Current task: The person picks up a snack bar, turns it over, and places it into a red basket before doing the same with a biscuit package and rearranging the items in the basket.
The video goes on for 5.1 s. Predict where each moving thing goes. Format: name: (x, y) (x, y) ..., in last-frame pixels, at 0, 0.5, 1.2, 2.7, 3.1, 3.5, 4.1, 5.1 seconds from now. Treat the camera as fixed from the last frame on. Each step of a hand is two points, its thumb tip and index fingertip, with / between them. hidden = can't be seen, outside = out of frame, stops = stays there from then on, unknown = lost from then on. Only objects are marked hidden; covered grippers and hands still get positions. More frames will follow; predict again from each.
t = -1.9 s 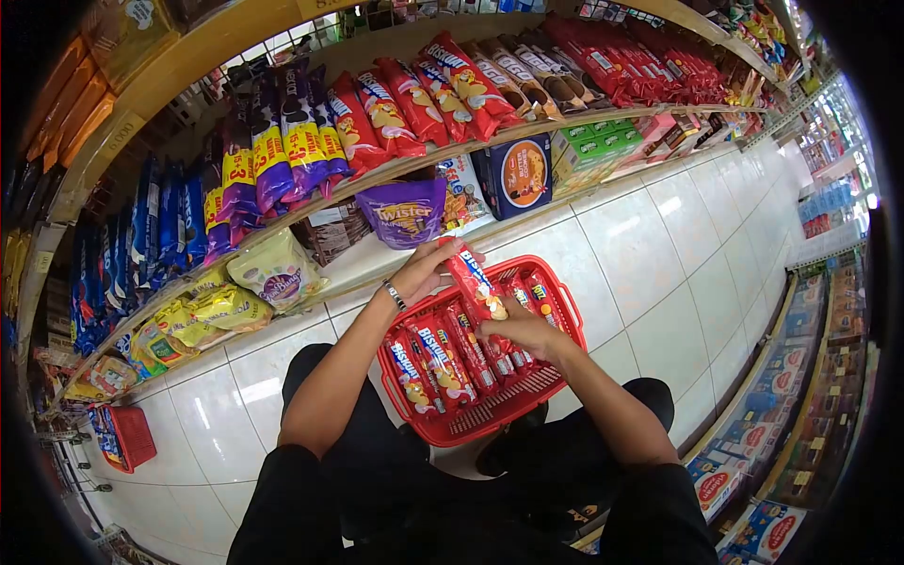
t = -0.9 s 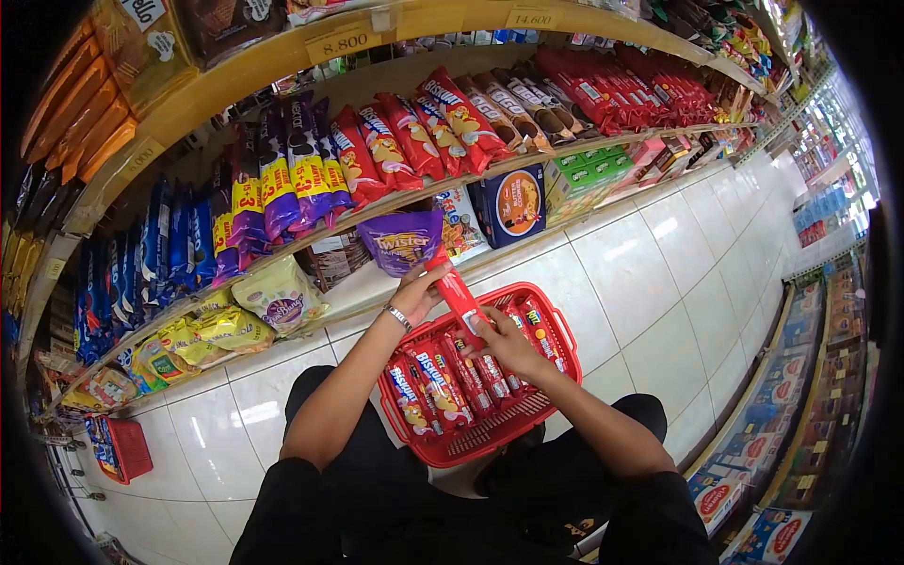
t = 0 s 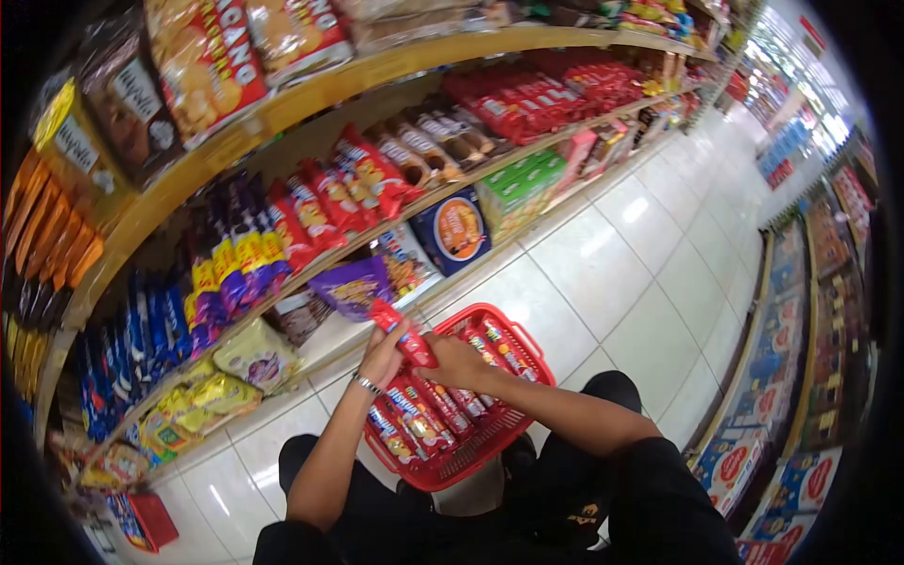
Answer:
red Biskuat biscuit pack: (403, 335) (383, 327) (379, 322) (339, 327) (328, 335) (335, 330) (335, 322) (315, 189)
left hand: (404, 322)/(407, 315) (394, 321)/(382, 315) (381, 318)/(371, 306) (329, 311)/(316, 307) (311, 312)/(303, 316) (316, 308)/(310, 315) (322, 307)/(296, 304) (341, 318)/(363, 313)
right hand: (420, 371)/(430, 344) (401, 354)/(407, 323) (395, 348)/(399, 323) (379, 358)/(373, 328) (355, 357)/(353, 326) (354, 340)/(349, 315) (365, 350)/(362, 308) (341, 256)/(354, 213)

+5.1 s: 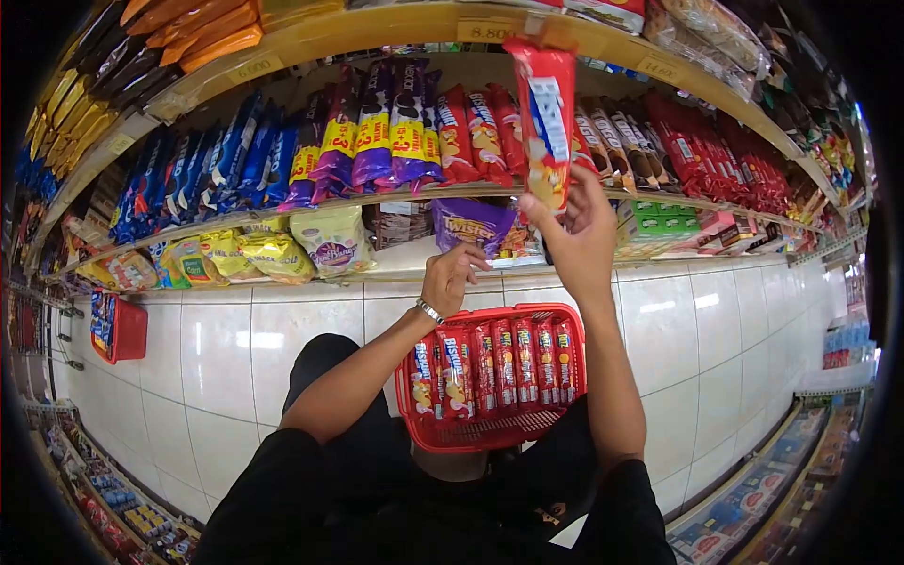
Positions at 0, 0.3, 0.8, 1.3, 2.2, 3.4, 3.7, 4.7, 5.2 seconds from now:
red Biskuat biscuit pack: (547, 124) (540, 129) (554, 156) (553, 162) (550, 173) stops
red Biskuat biscuit pack: (455, 373) (455, 373) (455, 373) (455, 373) (467, 355) (479, 286) (490, 289) (479, 294) (481, 287)
left hand: (465, 253)/(481, 258) (468, 250)/(480, 265) (464, 252)/(474, 267) (474, 312)/(469, 305) (472, 329)/(464, 318) (487, 247)/(490, 250) (492, 252)/(504, 253) (498, 251)/(486, 260) (498, 250)/(492, 259)
right hand: (526, 201)/(554, 168) (532, 192)/(552, 172) (554, 174)/(588, 173) (546, 196)/(559, 164) (461, 370)/(479, 355) (483, 315)/(496, 305) (487, 321)/(482, 318) (469, 327)/(471, 331) (471, 325)/(474, 326)

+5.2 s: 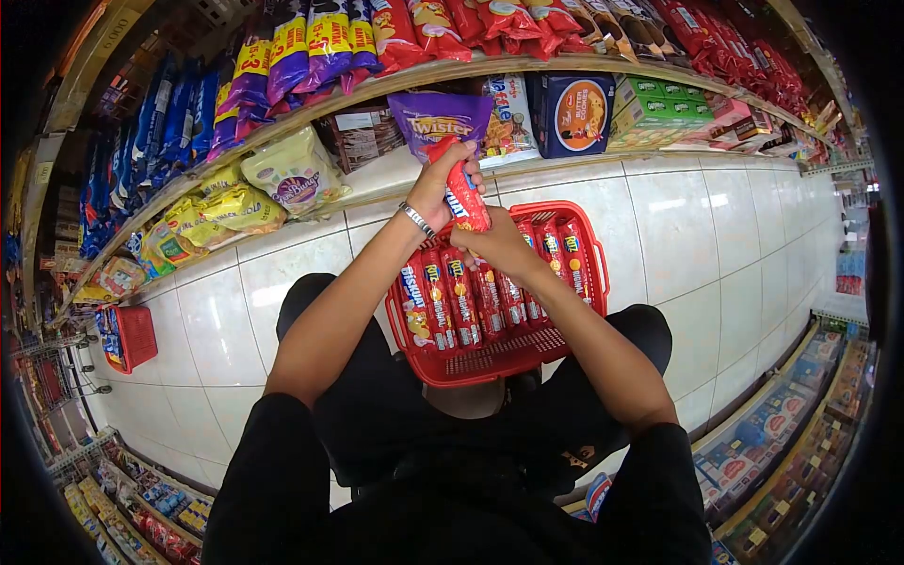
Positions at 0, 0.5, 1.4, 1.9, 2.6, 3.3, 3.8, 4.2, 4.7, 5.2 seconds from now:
red Biskuat biscuit pack: (460, 191) (468, 200) (445, 182) (443, 177) (472, 199) (485, 191) (493, 193) (500, 201) (494, 199) (477, 180)
left hand: (472, 143)/(467, 155) (470, 159)/(469, 166) (451, 130)/(451, 138) (426, 118)/(446, 141) (459, 149)/(483, 174) (510, 197)/(499, 170) (522, 209)/(506, 174) (521, 221)/(503, 176) (516, 220)/(498, 180) (496, 158)/(474, 150)
right hand: (454, 238)/(458, 239) (473, 233)/(487, 222) (458, 213)/(448, 222) (464, 220)/(476, 201) (496, 184)/(488, 187) (513, 181)/(499, 181) (520, 183)/(510, 180) (514, 195)/(505, 200) (517, 202)/(505, 200) (474, 223)/(490, 174)

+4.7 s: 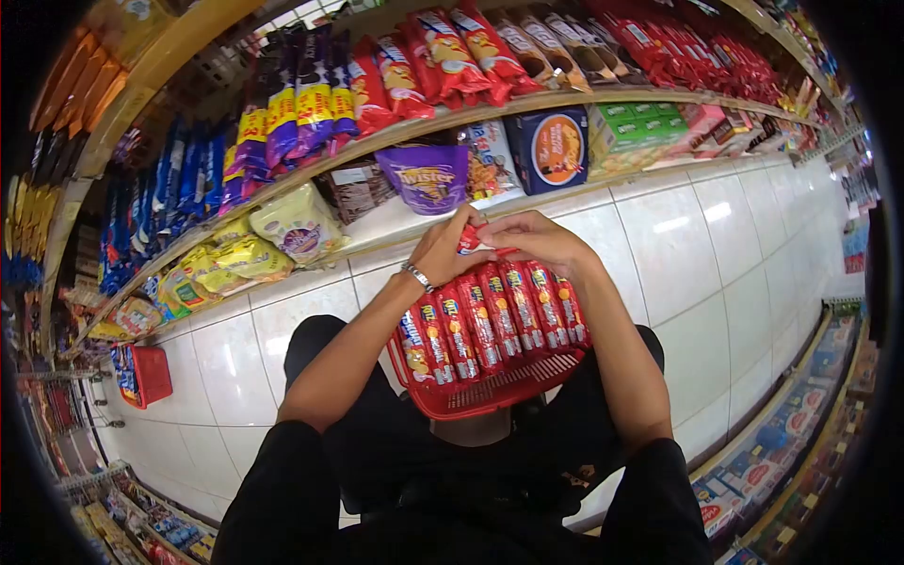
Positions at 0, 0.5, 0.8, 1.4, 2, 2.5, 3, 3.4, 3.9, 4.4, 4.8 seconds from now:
red Biskuat biscuit pack: (470, 239) (456, 224) (472, 218) (479, 226) (478, 239) (465, 256) (467, 262) (468, 238) (470, 202) stops
left hand: (494, 256)/(474, 221) (469, 201)/(452, 196) (474, 211)/(447, 193) (419, 178)/(461, 200) (465, 219)/(454, 180) (541, 487)/(585, 219) (567, 403)/(574, 189) (509, 219)/(503, 172) (465, 192)/(460, 184) (440, 175)/(445, 176) (451, 181)/(453, 183)
right hand: (489, 239)/(482, 239) (455, 262)/(470, 216) (470, 243)/(479, 191) (475, 256)/(479, 215) (478, 267)/(483, 240) (471, 281)/(487, 261) (472, 291)/(481, 266) (470, 243)/(479, 212) (466, 244)/(478, 193) (494, 264)/(482, 224) (797, 311)/(860, 192)

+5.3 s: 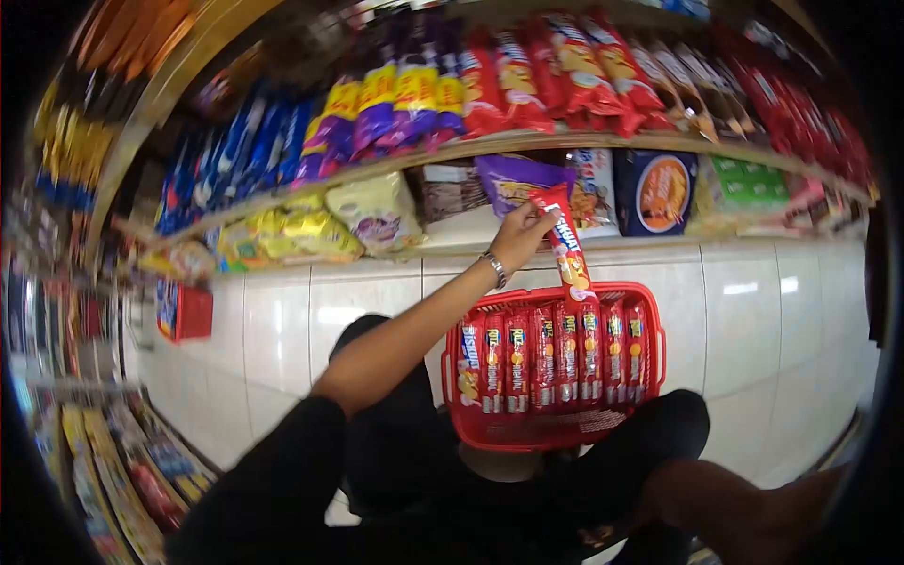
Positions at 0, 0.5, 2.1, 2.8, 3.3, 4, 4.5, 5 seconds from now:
red Biskuat biscuit pack: (565, 243) (563, 245) (587, 268) (537, 101) (544, 55) (533, 64) stops
red Biskuat biscuit pack: (470, 359) (470, 359) (470, 359) (470, 359) (470, 359) (471, 348) (497, 356) hidden
left hand: (557, 214)/(556, 207) (556, 215)/(556, 208) (574, 230)/(584, 219) (548, 278)/(548, 246) (543, 299)/(536, 302) (550, 292)/(544, 294) (554, 290)/(555, 274) (525, 341)/(547, 294)

